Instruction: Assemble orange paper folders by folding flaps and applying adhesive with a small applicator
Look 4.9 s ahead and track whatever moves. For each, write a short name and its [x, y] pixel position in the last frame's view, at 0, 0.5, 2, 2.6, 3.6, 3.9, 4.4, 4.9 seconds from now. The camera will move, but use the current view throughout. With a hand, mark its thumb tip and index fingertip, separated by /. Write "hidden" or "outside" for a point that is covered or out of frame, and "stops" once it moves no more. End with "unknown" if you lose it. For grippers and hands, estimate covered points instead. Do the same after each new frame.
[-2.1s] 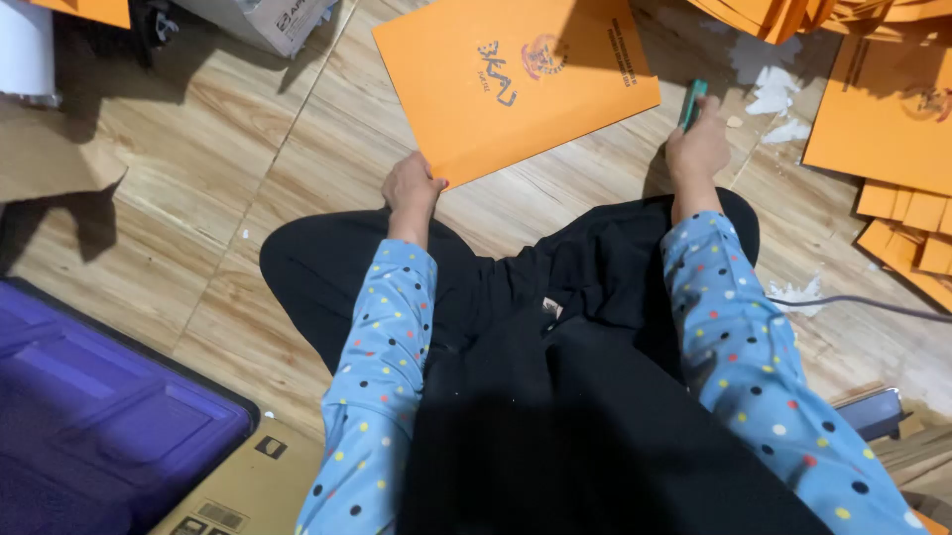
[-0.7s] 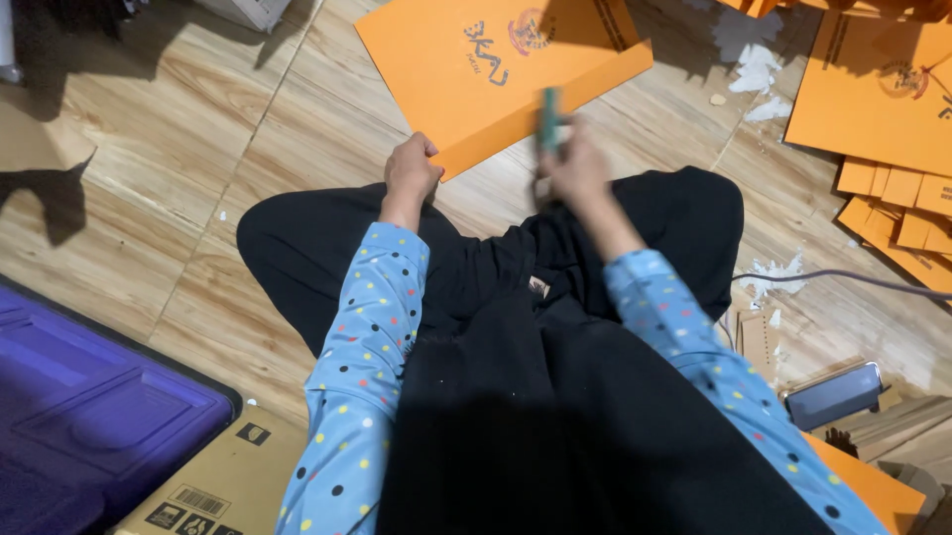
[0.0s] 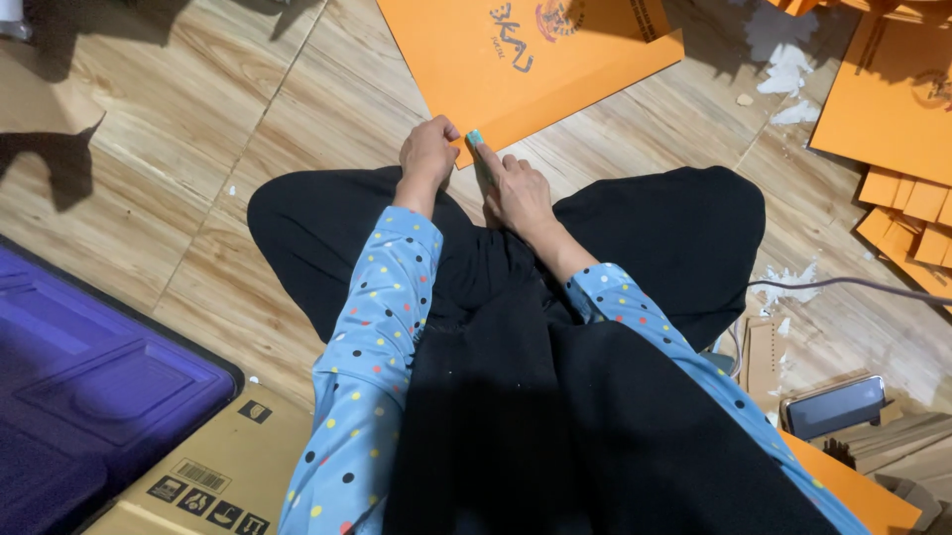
small green applicator: [478, 144] [477, 142] [676, 65] [668, 67] [664, 70] [665, 72] [588, 129] [511, 222]
orange printed paper folder: [521, 45] [522, 45] [520, 48] [519, 45] [521, 52] [522, 53] [545, 53] [490, 55]
left hand: [455, 150]/[454, 140] [455, 150]/[455, 138] [418, 152]/[436, 141] [418, 152]/[434, 141] [419, 152]/[434, 143] [428, 150]/[434, 142] [463, 162]/[454, 164] [513, 187]/[500, 206]
right hand: [493, 193]/[481, 146] [490, 191]/[480, 144] [670, 91]/[697, 58] [666, 90]/[690, 55] [667, 93]/[688, 56] [666, 94]/[688, 63] [590, 141]/[597, 125] [520, 178]/[522, 177]

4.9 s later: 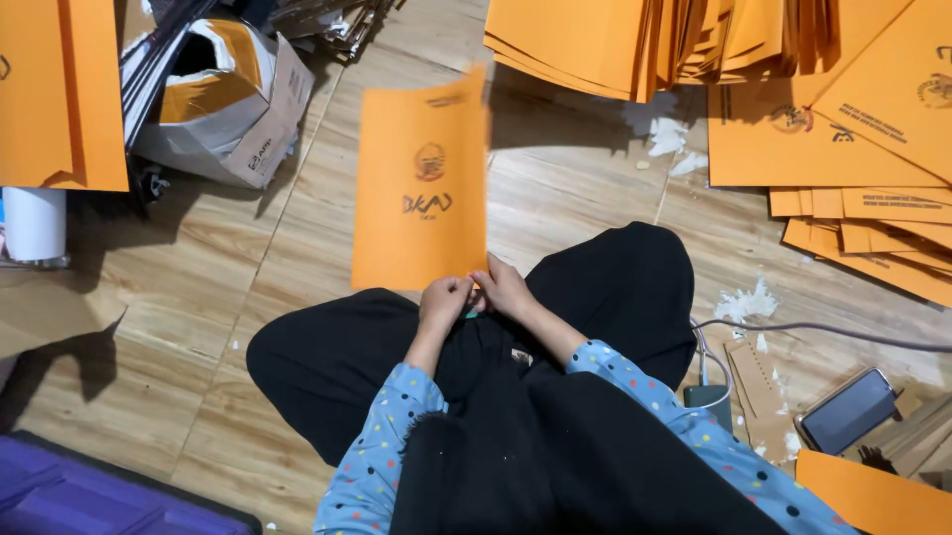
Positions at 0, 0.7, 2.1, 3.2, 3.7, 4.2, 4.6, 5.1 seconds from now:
orange printed paper folder: [422, 186] outside outside [523, 32] outside stops
orange printed paper folder: [781, 134] [781, 134] [781, 134] [781, 134] [781, 134] [781, 134] [797, 144] outside
left hand: [474, 278]/[468, 296] [480, 294]/[478, 295] [477, 294]/[476, 295] [471, 286]/[470, 291] [478, 282]/[476, 288] [479, 272]/[474, 281] [480, 270]/[469, 283] [477, 264]/[472, 276]
right hand: [475, 270]/[477, 268] [614, 91]/[616, 84] [605, 79]/[599, 73] [623, 131]/[621, 120] [643, 122]/[644, 141] [853, 181]/[854, 210] [812, 173]/[842, 184] outside

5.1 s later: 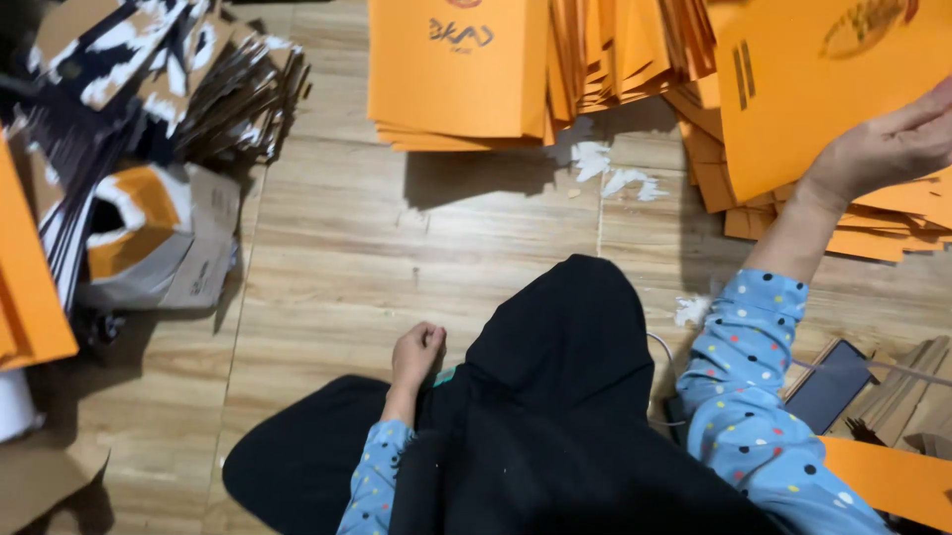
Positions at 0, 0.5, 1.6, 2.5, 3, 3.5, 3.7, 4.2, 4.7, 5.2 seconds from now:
orange printed paper folder: [833, 67] [399, 149] [384, 264] [448, 315] [472, 317] [483, 307] [477, 312] [461, 312] [462, 304] [477, 293]
orange printed paper folder: [812, 66] [812, 66] [783, 53] [312, 209] [386, 260] [383, 256] [380, 258] [375, 261] [376, 257] [386, 251]
bunch of orange paper folders: hidden hidden [827, 103] [827, 103] [827, 103] [827, 103] [822, 75] [826, 41] [820, 33] [795, 42]
left hand: [440, 331]/[438, 343] [242, 334]/[305, 318] [343, 351]/[332, 331] [326, 346]/[331, 331] [345, 341]/[328, 339] [330, 349]/[316, 343] [326, 350]/[310, 346] [321, 352]/[305, 347] [324, 346]/[307, 345] [331, 341]/[317, 340]
right hand: outside [546, 124]/[566, 99] [787, 121]/[808, 116] [476, 218]/[488, 213] [493, 281]/[504, 273] [839, 143]/[879, 146] [856, 154]/[912, 162] [860, 137]/[892, 145] [864, 141]/[862, 151] [764, 132]/[834, 159]

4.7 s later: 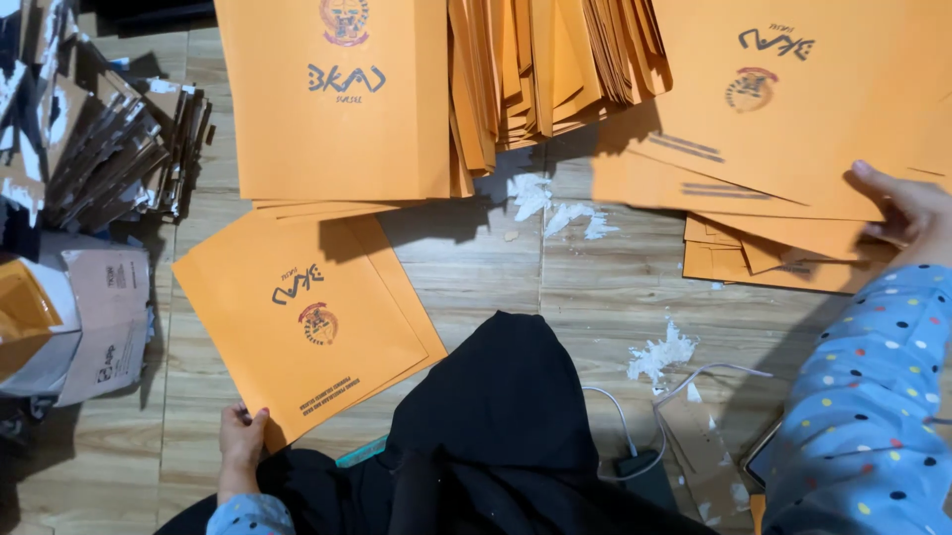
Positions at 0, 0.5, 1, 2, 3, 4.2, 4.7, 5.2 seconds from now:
orange printed paper folder: [419, 339] [431, 331] [442, 347] hidden hidden hidden hidden hidden
orange printed paper folder: [305, 317] [313, 310] [320, 307] [329, 306] hidden hidden hidden hidden
bunch of orange paper folders: [759, 97] [725, 111] [676, 116] hidden [284, 350] [157, 437] [262, 465] [284, 432]
left hand: [265, 408]/[247, 407] [269, 405]/[255, 404] [273, 404]/[259, 401] [277, 405]/[266, 400] [224, 392]/[225, 402] [91, 503]/[48, 490] [202, 474]/[162, 465] [275, 434]/[262, 432]
right hand: [851, 169]/[850, 177] [733, 155]/[815, 189] [734, 148]/[747, 176] [755, 24]/[782, 14] [403, 270]/[432, 255] [403, 392]/[400, 366] [380, 403]/[387, 378] [414, 372]/[423, 348]

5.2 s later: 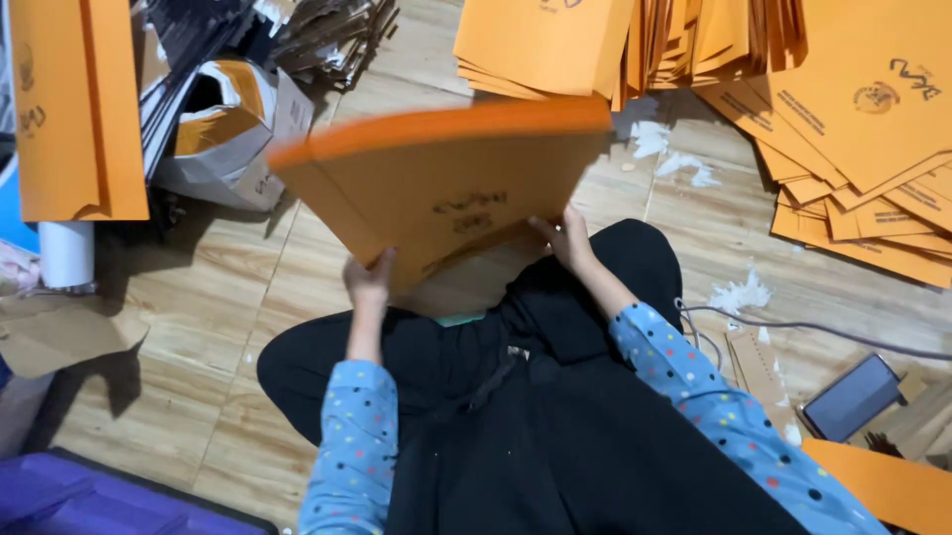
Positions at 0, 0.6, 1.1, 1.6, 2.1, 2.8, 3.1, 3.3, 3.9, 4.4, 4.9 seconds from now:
orange printed paper folder: [543, 36] [543, 36] outside outside hidden hidden hidden hidden hidden hidden hidden
bunch of orange paper folders: [446, 193] [429, 210] [440, 200] [443, 197] [440, 193] [437, 195] [436, 192] [439, 194] [436, 176] [461, 181] [458, 192]
stack of folded orange folders: [558, 53] [558, 53] [583, 5] outside [665, 43] stops
orange printed paper folder: hidden hidden hidden hidden hidden hidden hidden hidden [426, 164] [349, 144] [283, 128]
left hand: [398, 236]/[379, 241] [395, 267]/[378, 260] [398, 262]/[392, 253] [400, 260]/[392, 254] [395, 247]/[377, 226] [386, 254]/[369, 236] [387, 256]/[363, 233] [385, 251]/[373, 237] [349, 218]/[341, 202] [282, 160]/[284, 128] [178, 189]/[165, 182]
right hand: [531, 210]/[542, 195] [547, 94]/[540, 129] outside/[593, 51] outside [521, 210]/[535, 188] [524, 217]/[527, 203] [524, 211]/[526, 194] [529, 209]/[527, 196] [521, 204]/[517, 195] [522, 216]/[516, 213] [533, 218]/[527, 200]

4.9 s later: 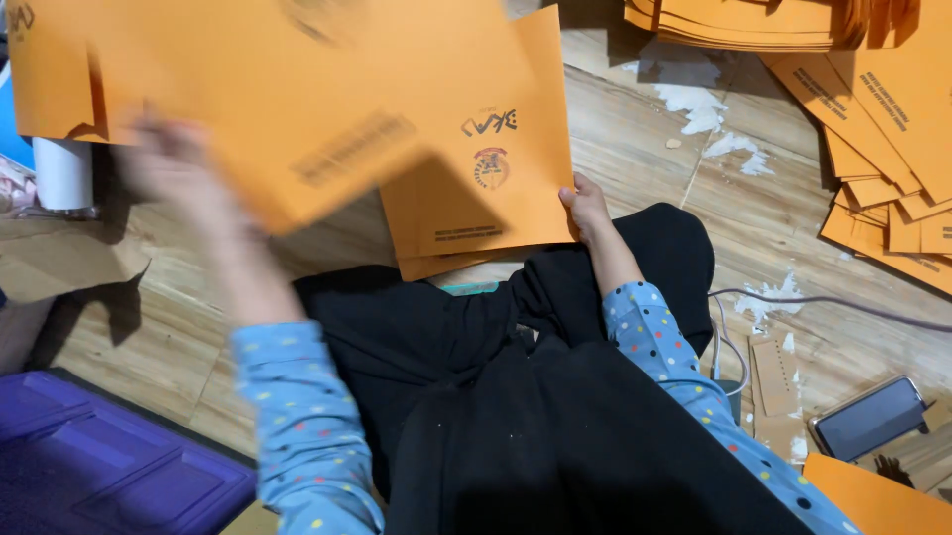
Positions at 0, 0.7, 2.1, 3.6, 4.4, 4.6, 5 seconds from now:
bunch of orange paper folders: [483, 156] [476, 136] [472, 149] [483, 143] [488, 131] [512, 138] [489, 158]
orange printed paper folder: [297, 67] hidden [170, 64] stops
orange printed paper folder: hidden hidden hidden hidden [423, 105] [410, 98] [337, 57]
left hand: [177, 127]/[163, 117] [418, 205]/[376, 192] [269, 156]/[210, 152] [435, 221]/[407, 204] [397, 143]/[389, 143] [352, 92]/[350, 96] [192, 27]/[180, 25]
right hand: [561, 194]/[557, 173] [556, 174]/[560, 146] [565, 178]/[577, 161] [575, 169]/[578, 165] [584, 170]/[577, 164] [596, 176]/[587, 172] [580, 182]/[572, 171]

